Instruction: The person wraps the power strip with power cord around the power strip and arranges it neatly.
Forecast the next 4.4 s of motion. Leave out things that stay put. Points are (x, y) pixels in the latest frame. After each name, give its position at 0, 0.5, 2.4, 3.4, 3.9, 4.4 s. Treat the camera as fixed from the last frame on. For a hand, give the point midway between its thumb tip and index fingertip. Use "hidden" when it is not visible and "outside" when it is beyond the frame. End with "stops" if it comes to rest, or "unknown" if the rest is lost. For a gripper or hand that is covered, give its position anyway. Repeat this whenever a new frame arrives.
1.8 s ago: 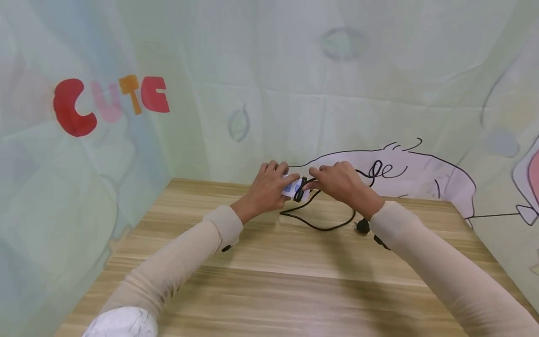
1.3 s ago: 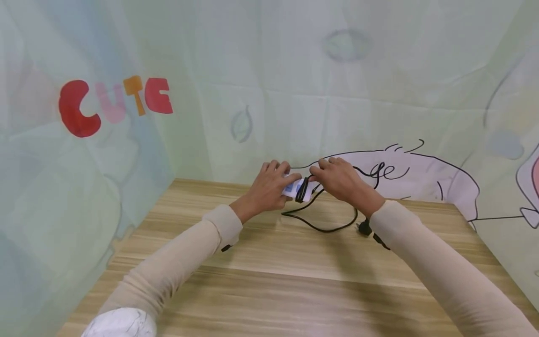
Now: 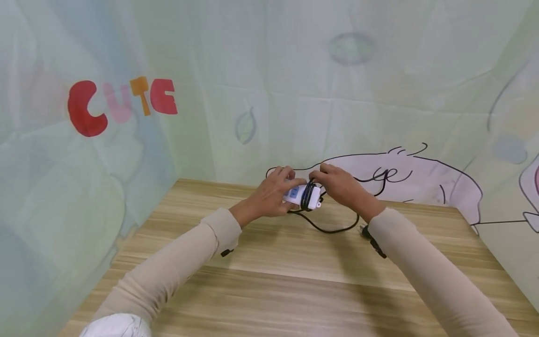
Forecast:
white power strip with black cord: (302, 196) (303, 198) (309, 187) (307, 179) stops
left hand: (292, 195) (293, 197) (300, 187) (297, 179) (296, 181) (290, 180)

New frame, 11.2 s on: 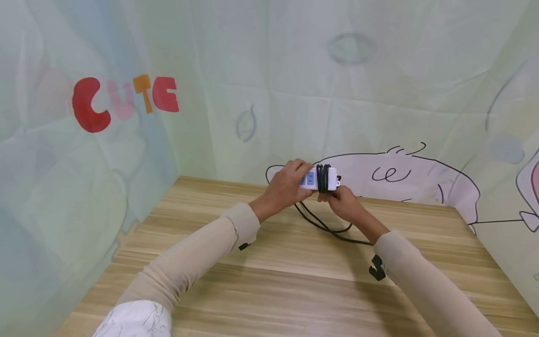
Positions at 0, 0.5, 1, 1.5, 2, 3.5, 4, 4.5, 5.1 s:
white power strip with black cord: (316, 178) (315, 176) (313, 177) (309, 175) (307, 174) (297, 171) (297, 176) (302, 182) (305, 186)
left hand: (302, 179) (301, 178) (296, 179) (291, 178) (290, 176) (280, 173) (281, 176) (287, 180) (291, 183)
right hand: (311, 195) (306, 198) (305, 203) (302, 206) (305, 205) (303, 193) (298, 184) (295, 177) (295, 172)

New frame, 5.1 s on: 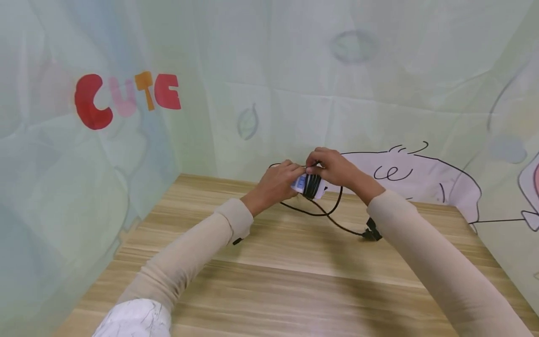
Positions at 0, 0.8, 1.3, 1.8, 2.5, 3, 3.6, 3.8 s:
white power strip with black cord: (307, 184) (311, 181) (314, 181) (319, 178) (317, 175) (318, 170) (316, 166) hidden
left hand: (292, 181) (295, 179) (300, 180) (305, 178) (303, 176) (300, 170) (299, 166) unknown
right hand: (297, 170) (303, 164) (308, 166) (310, 183) (307, 186) (302, 182) (298, 184) unknown

